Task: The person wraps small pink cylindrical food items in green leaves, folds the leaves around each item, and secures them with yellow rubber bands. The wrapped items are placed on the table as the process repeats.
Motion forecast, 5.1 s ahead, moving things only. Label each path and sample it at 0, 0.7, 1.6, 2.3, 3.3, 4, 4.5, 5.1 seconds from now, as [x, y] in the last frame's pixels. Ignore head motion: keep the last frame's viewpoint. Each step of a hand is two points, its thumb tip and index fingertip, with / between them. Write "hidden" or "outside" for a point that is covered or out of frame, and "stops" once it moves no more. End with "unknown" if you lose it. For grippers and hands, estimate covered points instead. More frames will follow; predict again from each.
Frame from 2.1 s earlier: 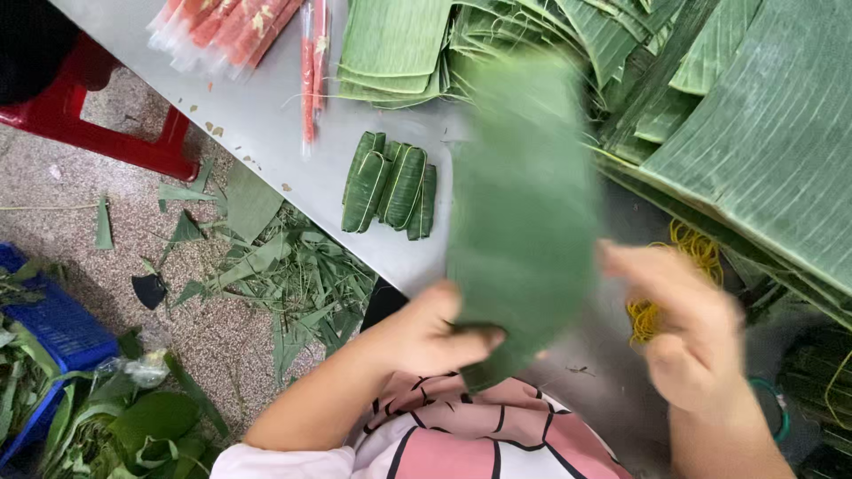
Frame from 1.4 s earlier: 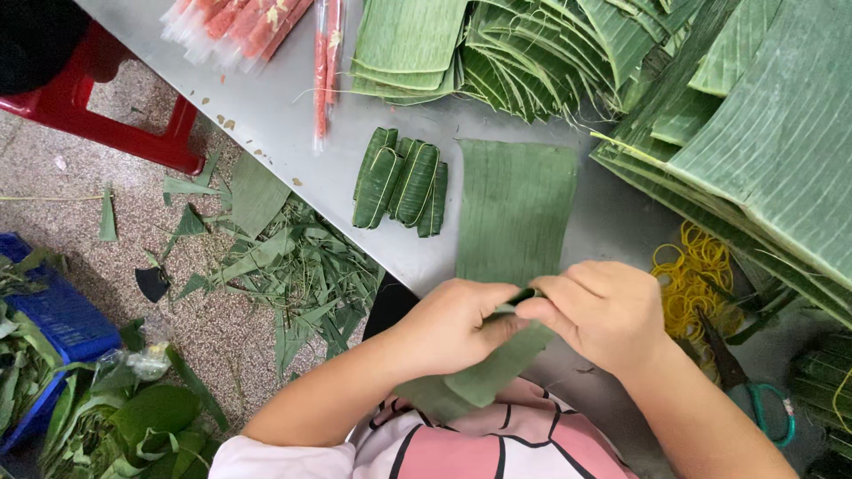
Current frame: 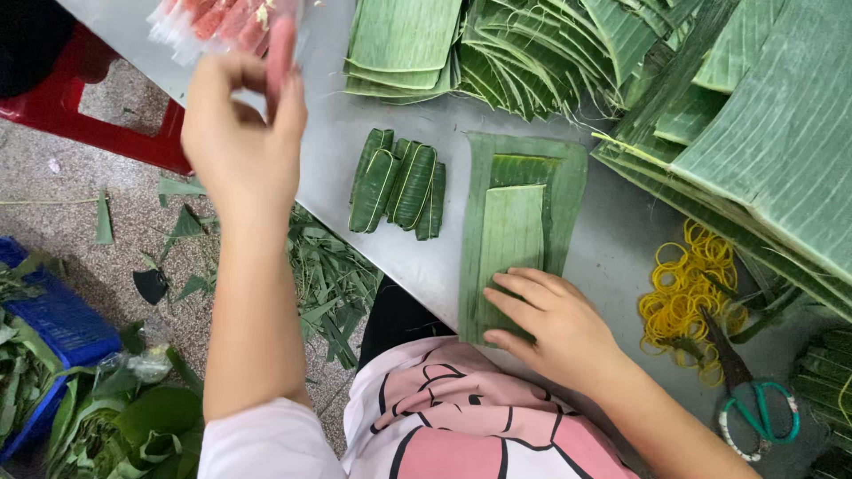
large banana leaf wrapper: [522, 233] [522, 233] [522, 233] [527, 236] [524, 234] [526, 231] [521, 236] [519, 265]
small pale banana leaf piece: [513, 242] [516, 252] [521, 235] [515, 223] [508, 257] hidden hidden hidden
dark green banana leaf piece: [523, 173] [523, 173] [523, 173] [523, 173] [506, 224] [510, 238] hidden hidden
pink food stick in plastic: [280, 60] [517, 291] hidden [489, 252] hidden hidden hidden hidden
left hand: [296, 86]/[272, 78] [474, 283]/[471, 296] [511, 281]/[515, 263] [500, 348]/[500, 330] [511, 319]/[510, 299] [509, 288]/[506, 269] [505, 284]/[508, 259] [510, 278]/[505, 238]
right hand: [493, 336]/[489, 290] [569, 293]/[550, 313] [541, 294]/[536, 278] [544, 279]/[535, 251] [527, 324]/[526, 291] [529, 288]/[534, 262] [526, 285]/[527, 251] [532, 281]/[535, 238]

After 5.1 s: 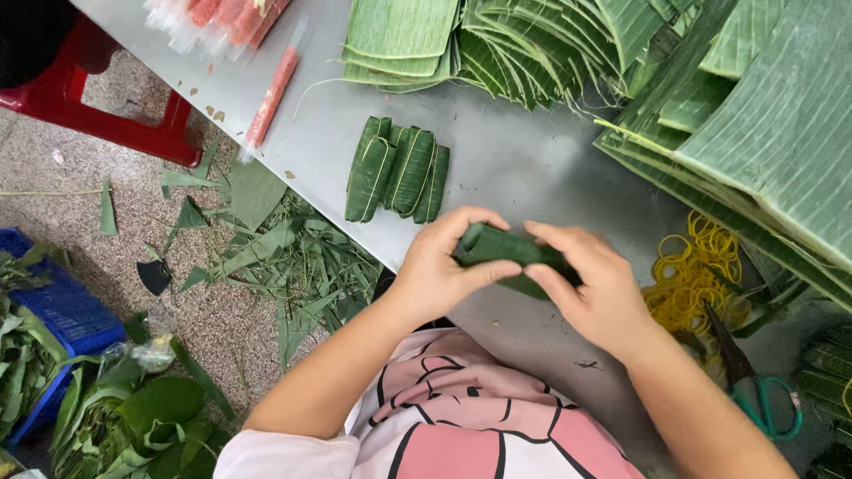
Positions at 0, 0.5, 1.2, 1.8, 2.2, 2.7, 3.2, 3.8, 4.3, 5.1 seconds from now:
large banana leaf wrapper: [516, 257] [497, 287] [504, 304] [521, 322] [532, 334] [555, 347] [548, 323] [542, 326] [522, 316] [497, 274]
yellow rubber band: hidden hidden hidden hidden hidden hidden hidden hidden [558, 290] [499, 303]
left hand: [509, 271]/[503, 230] [511, 306]/[509, 262] [501, 335]/[523, 255] [488, 329]/[554, 324] [523, 397]/[536, 291] [541, 394]/[559, 290] [538, 370]/[541, 267] [529, 370]/[548, 276] [525, 371]/[513, 252] [505, 335]/[489, 220]
right hand: [532, 273]/[534, 229] [510, 347]/[505, 289] [505, 346]/[507, 279] [504, 335]/[504, 320] [555, 291]/[542, 270] [573, 305]/[559, 299] [671, 240]/[678, 236] [570, 294]/[559, 274] [574, 280]/[572, 255] [532, 360]/[535, 361]

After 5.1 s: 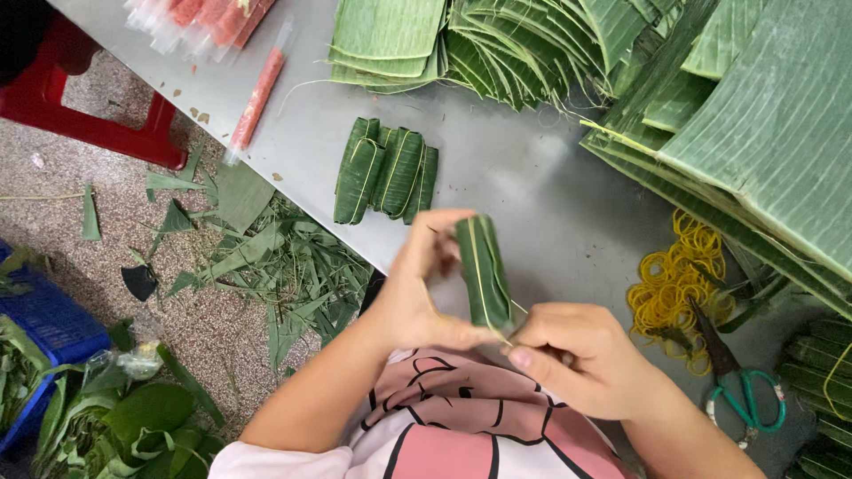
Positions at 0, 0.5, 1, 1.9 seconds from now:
large banana leaf wrapper: [485, 274] [449, 273] [511, 304] [383, 191]
yellow rubber band: [487, 303] [502, 312] [501, 307] hidden
left hand: [493, 335]/[476, 220] [482, 312]/[414, 222] [523, 344]/[493, 248] [384, 241]/[385, 162]
right hand: [520, 359]/[523, 359] [600, 378]/[579, 372] [530, 353]/[500, 305] [503, 259]/[477, 276]

